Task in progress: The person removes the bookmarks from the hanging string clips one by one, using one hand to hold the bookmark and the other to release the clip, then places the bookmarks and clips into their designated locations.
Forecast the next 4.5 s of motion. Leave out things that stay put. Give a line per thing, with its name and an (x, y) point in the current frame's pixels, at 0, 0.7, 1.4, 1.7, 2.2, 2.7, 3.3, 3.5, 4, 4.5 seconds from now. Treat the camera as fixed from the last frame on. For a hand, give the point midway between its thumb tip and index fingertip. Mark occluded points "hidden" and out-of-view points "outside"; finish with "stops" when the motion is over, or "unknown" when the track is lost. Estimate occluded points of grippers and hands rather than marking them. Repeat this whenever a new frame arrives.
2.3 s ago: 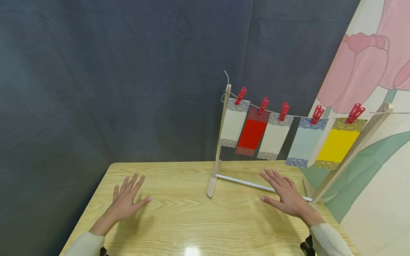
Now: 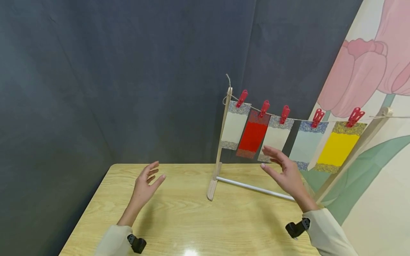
left hand: (166, 169) (171, 162) (182, 158) (184, 156) (190, 155) (196, 155) (202, 153) (203, 153) (206, 151) (208, 148)
right hand: (268, 156) (268, 137) (269, 117) (269, 113) (267, 107) (264, 101) (259, 98) (259, 97) (256, 97) (253, 96)

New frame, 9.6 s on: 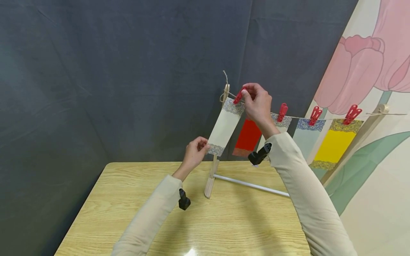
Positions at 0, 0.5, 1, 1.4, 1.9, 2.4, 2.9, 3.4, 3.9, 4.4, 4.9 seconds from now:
cream bookmark with patterned ends: (225, 127) (222, 128) (220, 129) (219, 129) (217, 128) (213, 129) (209, 129) (207, 128) (202, 129) (199, 130) (195, 132)
red plastic clip: (240, 96) (240, 93) (242, 92) (242, 92) (242, 92) (244, 93) (245, 95) (246, 98) (246, 101) (245, 103) (245, 109)
left hand: (214, 145) (212, 146) (210, 147) (209, 147) (207, 147) (204, 149) (202, 149) (200, 150) (197, 151) (195, 153) (191, 155)
right hand: (247, 88) (249, 86) (252, 86) (251, 86) (251, 89) (252, 93) (253, 97) (254, 99) (254, 103) (255, 106) (256, 113)

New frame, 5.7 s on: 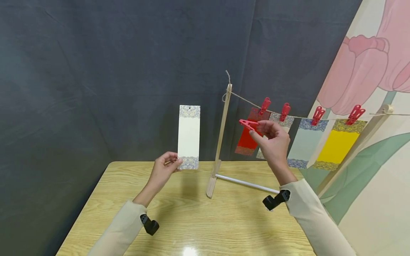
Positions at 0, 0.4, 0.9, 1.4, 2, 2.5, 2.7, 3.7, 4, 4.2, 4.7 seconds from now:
cream bookmark with patterned ends: (189, 137) (184, 141) (180, 145) (175, 151) (166, 157) (161, 164) (160, 166) (157, 177) (155, 179) (154, 182) (153, 186)
red plastic clip: (248, 124) (248, 130) (251, 134) (250, 144) (251, 153) (249, 159) (249, 161) (250, 172) (250, 176) (250, 178) (251, 182)
left hand: (186, 159) (182, 163) (177, 167) (172, 172) (164, 179) (160, 186) (158, 188) (154, 196) (151, 199) (151, 200) (149, 205)
right hand: (260, 127) (260, 134) (261, 140) (260, 150) (260, 159) (258, 166) (258, 167) (259, 177) (258, 182) (258, 184) (258, 187)

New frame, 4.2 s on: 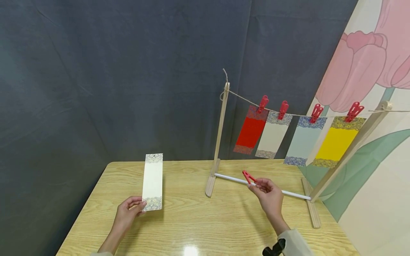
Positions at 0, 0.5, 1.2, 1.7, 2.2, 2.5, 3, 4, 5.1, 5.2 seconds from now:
cream bookmark with patterned ends: (153, 182) (152, 187) (152, 190) (152, 192) (152, 195) (153, 196) (152, 198) (152, 201) stops
red plastic clip: (249, 177) (250, 181) (248, 187) (246, 192) (245, 195) (245, 198) (244, 201) (245, 206) (244, 210) (244, 210)
left hand: (149, 201) (148, 205) (148, 209) (148, 211) (149, 213) (148, 214) (148, 216) (148, 218) stops
right hand: (257, 183) (257, 186) (257, 192) (254, 196) (253, 200) (253, 202) (253, 205) (253, 210) (251, 215) (251, 216)

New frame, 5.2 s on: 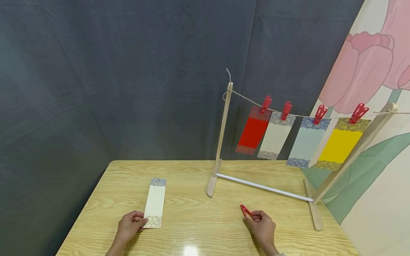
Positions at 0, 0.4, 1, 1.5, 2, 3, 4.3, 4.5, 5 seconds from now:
left hand: (150, 220) (151, 221) (150, 221) (150, 221) (150, 216) (160, 201) (175, 184) (176, 183) (182, 181)
right hand: (252, 217) (251, 219) (250, 220) (251, 219) (251, 216) (258, 195) (264, 172) (265, 171) (266, 165)

